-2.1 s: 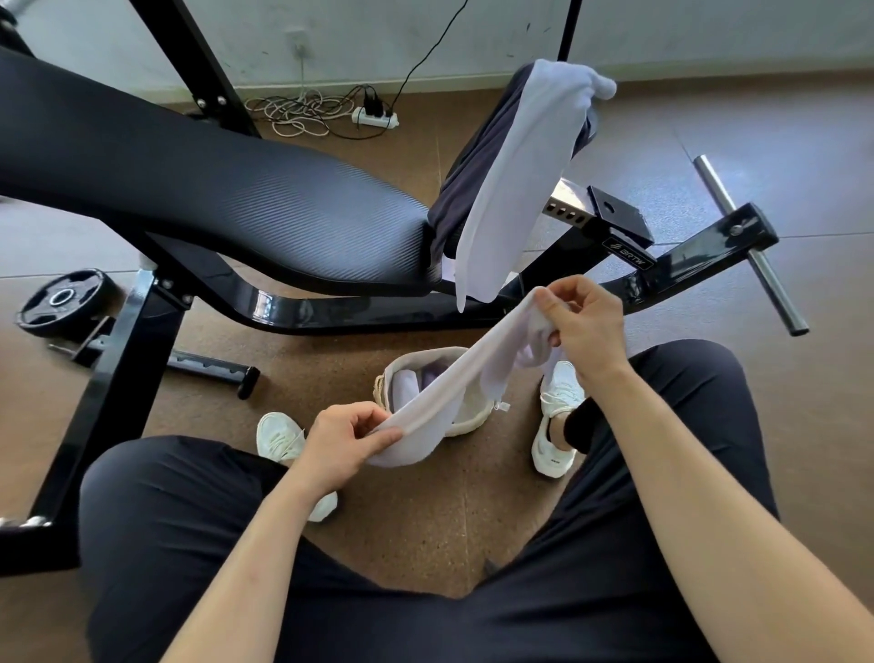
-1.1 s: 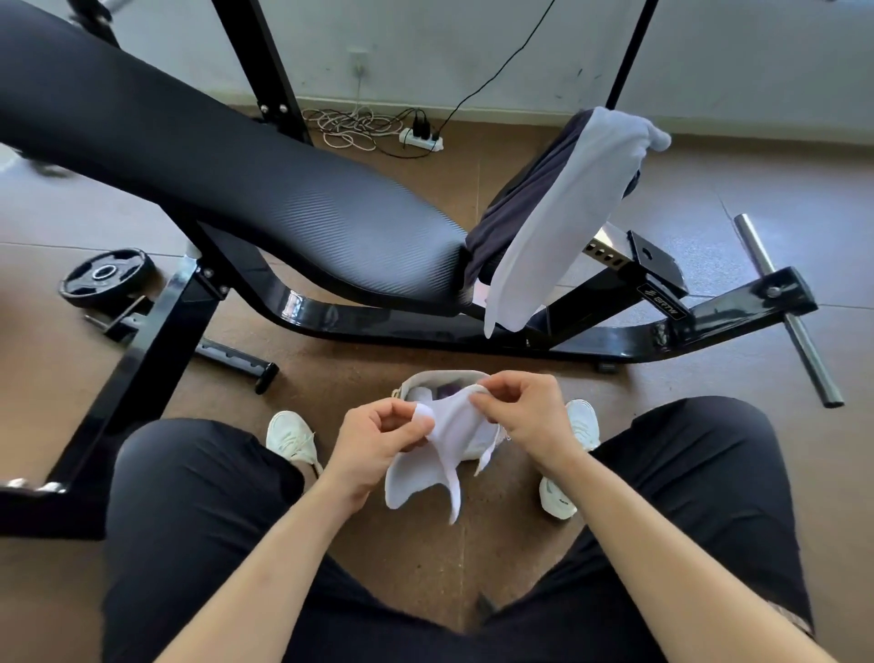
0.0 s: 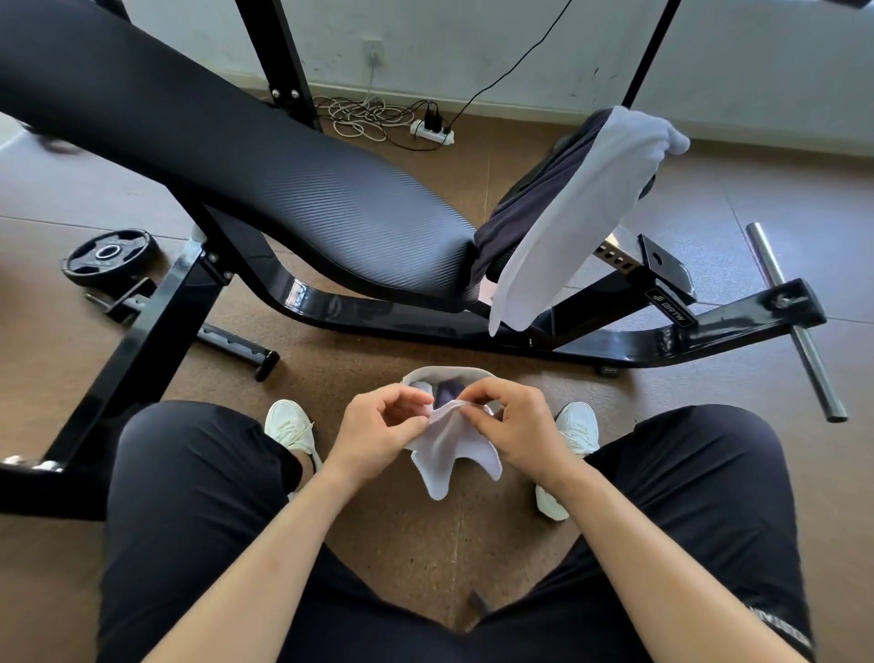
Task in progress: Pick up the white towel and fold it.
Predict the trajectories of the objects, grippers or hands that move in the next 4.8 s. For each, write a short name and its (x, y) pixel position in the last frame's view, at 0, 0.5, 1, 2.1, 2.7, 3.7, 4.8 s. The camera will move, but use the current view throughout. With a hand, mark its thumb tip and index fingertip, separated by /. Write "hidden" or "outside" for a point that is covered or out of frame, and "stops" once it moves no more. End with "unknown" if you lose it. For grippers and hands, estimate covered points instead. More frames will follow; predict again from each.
white towel: (448, 444) (462, 447) (488, 400) (458, 417) (450, 439) (468, 442) (447, 448)
left hand: (425, 418)/(431, 401) (447, 436)/(443, 442) (396, 401)/(410, 398) (371, 373)/(369, 375) (438, 408)/(439, 405) (433, 433)/(431, 403) (443, 413)/(448, 402)
right hand: (465, 408)/(459, 402) (493, 377)/(490, 372) (593, 328)/(588, 328) (548, 358)/(546, 362) (454, 400)/(452, 399) (489, 395)/(488, 387) (460, 406)/(456, 394)

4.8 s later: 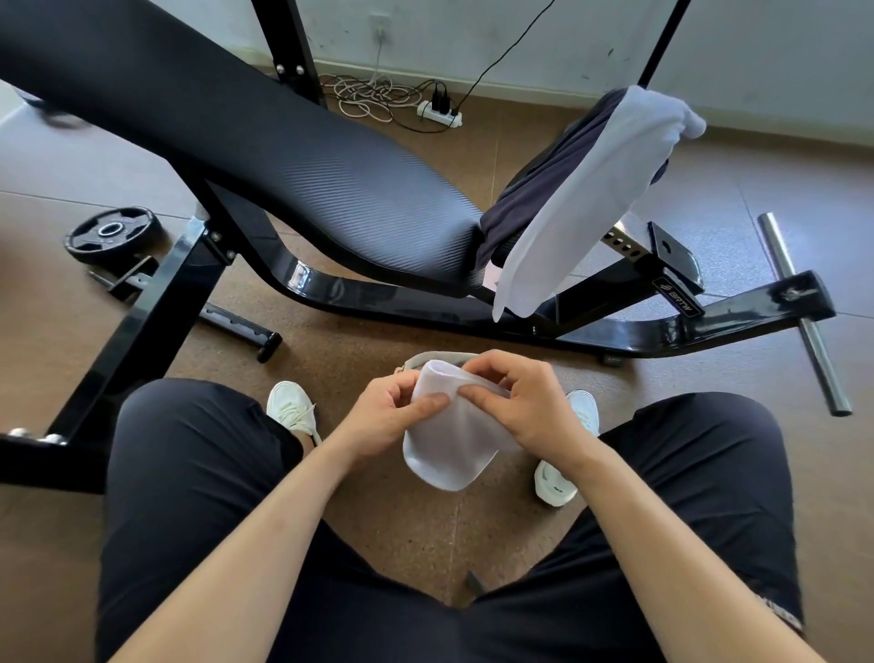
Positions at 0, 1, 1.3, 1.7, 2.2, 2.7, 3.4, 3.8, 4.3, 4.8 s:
white towel: (448, 431) (536, 371) (515, 383) (502, 384) (481, 382) (446, 409) (465, 394) (451, 402) (465, 405) (468, 398)
left hand: (444, 395)/(450, 385) (436, 392)/(432, 399) (413, 365)/(414, 346) (396, 363)/(382, 365) (405, 364)/(401, 354) (438, 380)/(431, 362) (433, 382)/(404, 328) (433, 370)/(434, 350) (459, 404)/(454, 377) (438, 387)/(430, 366)
right hand: (463, 388)/(459, 377) (647, 313)/(647, 319) (627, 333)/(633, 318) (621, 340)/(605, 316) (556, 348)/(547, 325) (458, 393)/(449, 366) (497, 372)/(491, 335) (488, 393)/(494, 351) (490, 369)/(483, 347) (505, 388)/(502, 337)

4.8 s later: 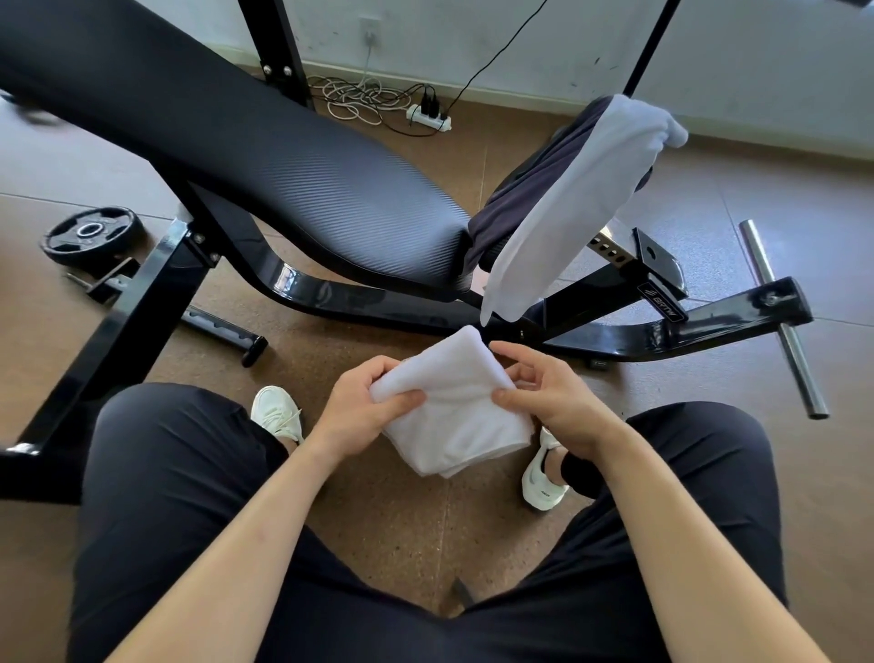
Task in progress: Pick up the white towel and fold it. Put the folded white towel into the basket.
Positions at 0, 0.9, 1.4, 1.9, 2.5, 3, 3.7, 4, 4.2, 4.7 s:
white towel: (453, 405) (448, 416) (437, 413) (423, 382) (429, 378) (438, 411) (463, 402) (473, 386) (477, 385) (468, 406)
left hand: (423, 393)/(415, 373) (470, 444)/(439, 384) (425, 368)/(429, 360) (381, 342)/(397, 343) (416, 367)/(414, 364) (438, 392)/(430, 388) (459, 390)/(454, 391) (442, 412)/(445, 393) (433, 420)/(439, 396) (430, 422)/(437, 397)
right hand: (490, 394)/(487, 343) (473, 398)/(457, 381) (450, 403)/(452, 363) (433, 417)/(439, 363) (433, 434)/(439, 377) (444, 427)/(446, 374) (467, 403)/(469, 369) (478, 395)/(482, 356) (480, 405)/(473, 363) (468, 410)/(470, 378)

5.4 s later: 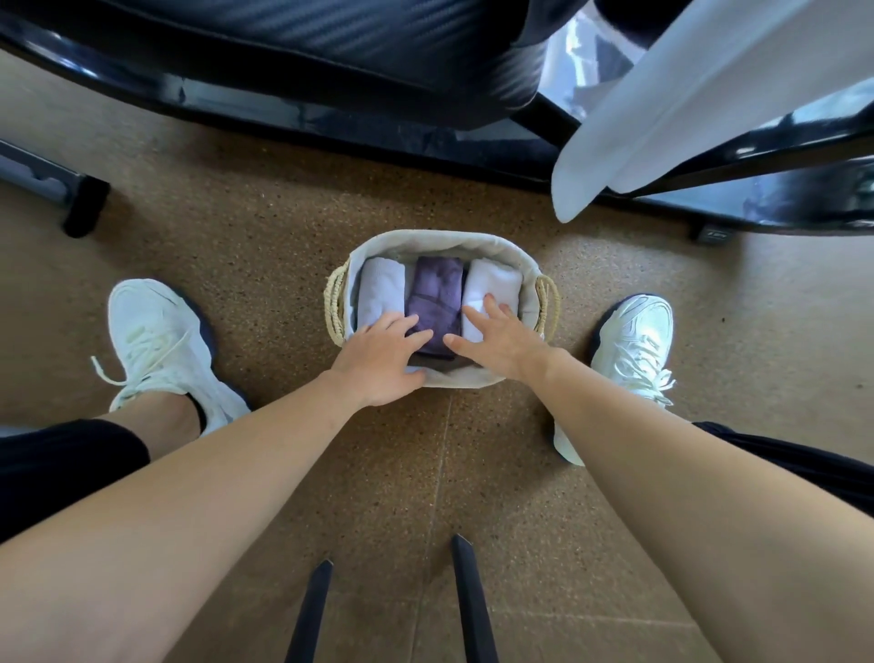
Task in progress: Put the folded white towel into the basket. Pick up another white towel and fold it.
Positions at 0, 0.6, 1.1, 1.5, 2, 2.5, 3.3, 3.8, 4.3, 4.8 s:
white towel: (490, 295) (492, 321) stops
white towel: (703, 89) (703, 89) outside outside outside (664, 272) (450, 440) (459, 364) (503, 358) (496, 358)
left hand: (430, 366)/(431, 324) (590, 159)/(597, 120) unknown
right hand: (446, 334)/(468, 302) outside unknown

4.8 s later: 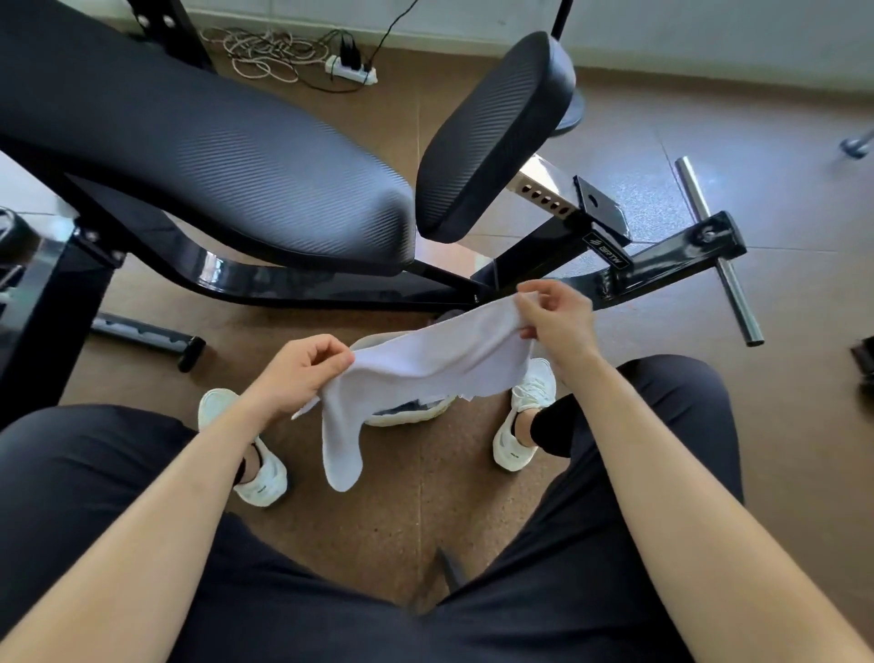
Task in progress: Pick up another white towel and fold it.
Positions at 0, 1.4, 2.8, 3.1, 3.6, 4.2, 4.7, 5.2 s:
white towel: (423, 366) (422, 344) (406, 344) (396, 361) (412, 386) (387, 390) (414, 366) (443, 337)
left hand: (352, 356)/(356, 366) (374, 338)/(389, 320) (323, 305)/(336, 302) (357, 318)/(368, 317) (387, 336)/(397, 332) (376, 347)/(401, 334) (399, 374)/(399, 367) (381, 368)/(382, 372)
right hand: (519, 298)/(518, 291) (488, 278)/(485, 290) (485, 295)/(487, 300) (442, 316)/(446, 312) (403, 329)/(400, 325) (407, 333)/(402, 326) (429, 311)/(425, 305) (491, 261)/(490, 259)

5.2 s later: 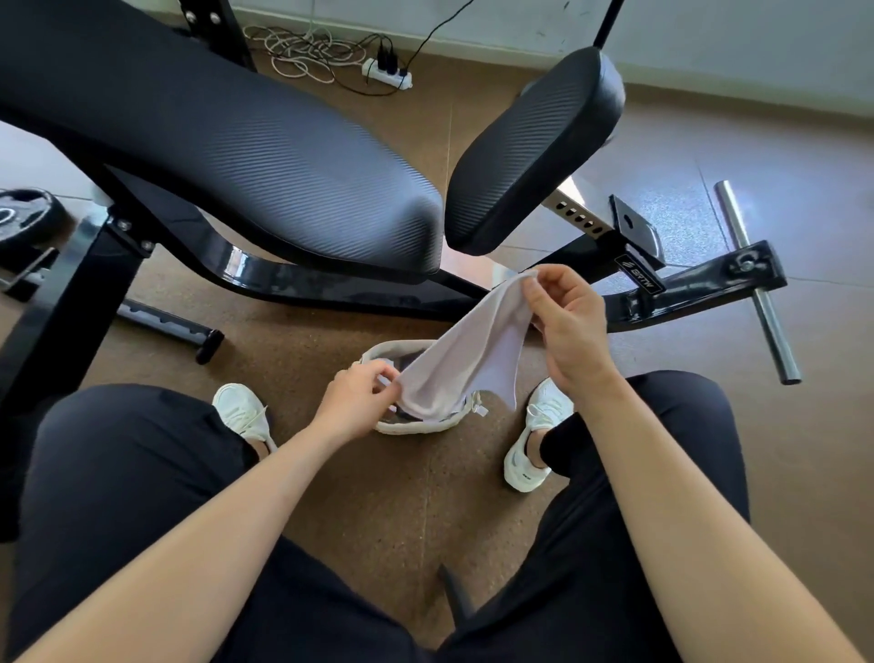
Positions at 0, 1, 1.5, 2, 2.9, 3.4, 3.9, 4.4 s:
white towel: (467, 355) (427, 355) (409, 353) (403, 359) (408, 407) (426, 379) (436, 386) (406, 372)
left hand: (399, 381)/(400, 385) (332, 331)/(326, 329) (320, 319)/(319, 315) (326, 318)/(333, 328) (403, 346)/(416, 344) (391, 340)/(401, 322) (402, 361)/(398, 358) (393, 335)/(398, 333)
right hand: (523, 282)/(523, 279) (535, 302)/(531, 303) (519, 323)/(516, 329) (517, 308)/(514, 312) (416, 346)/(419, 336) (438, 342)/(435, 334) (459, 342)/(457, 334) (459, 361)/(452, 334)

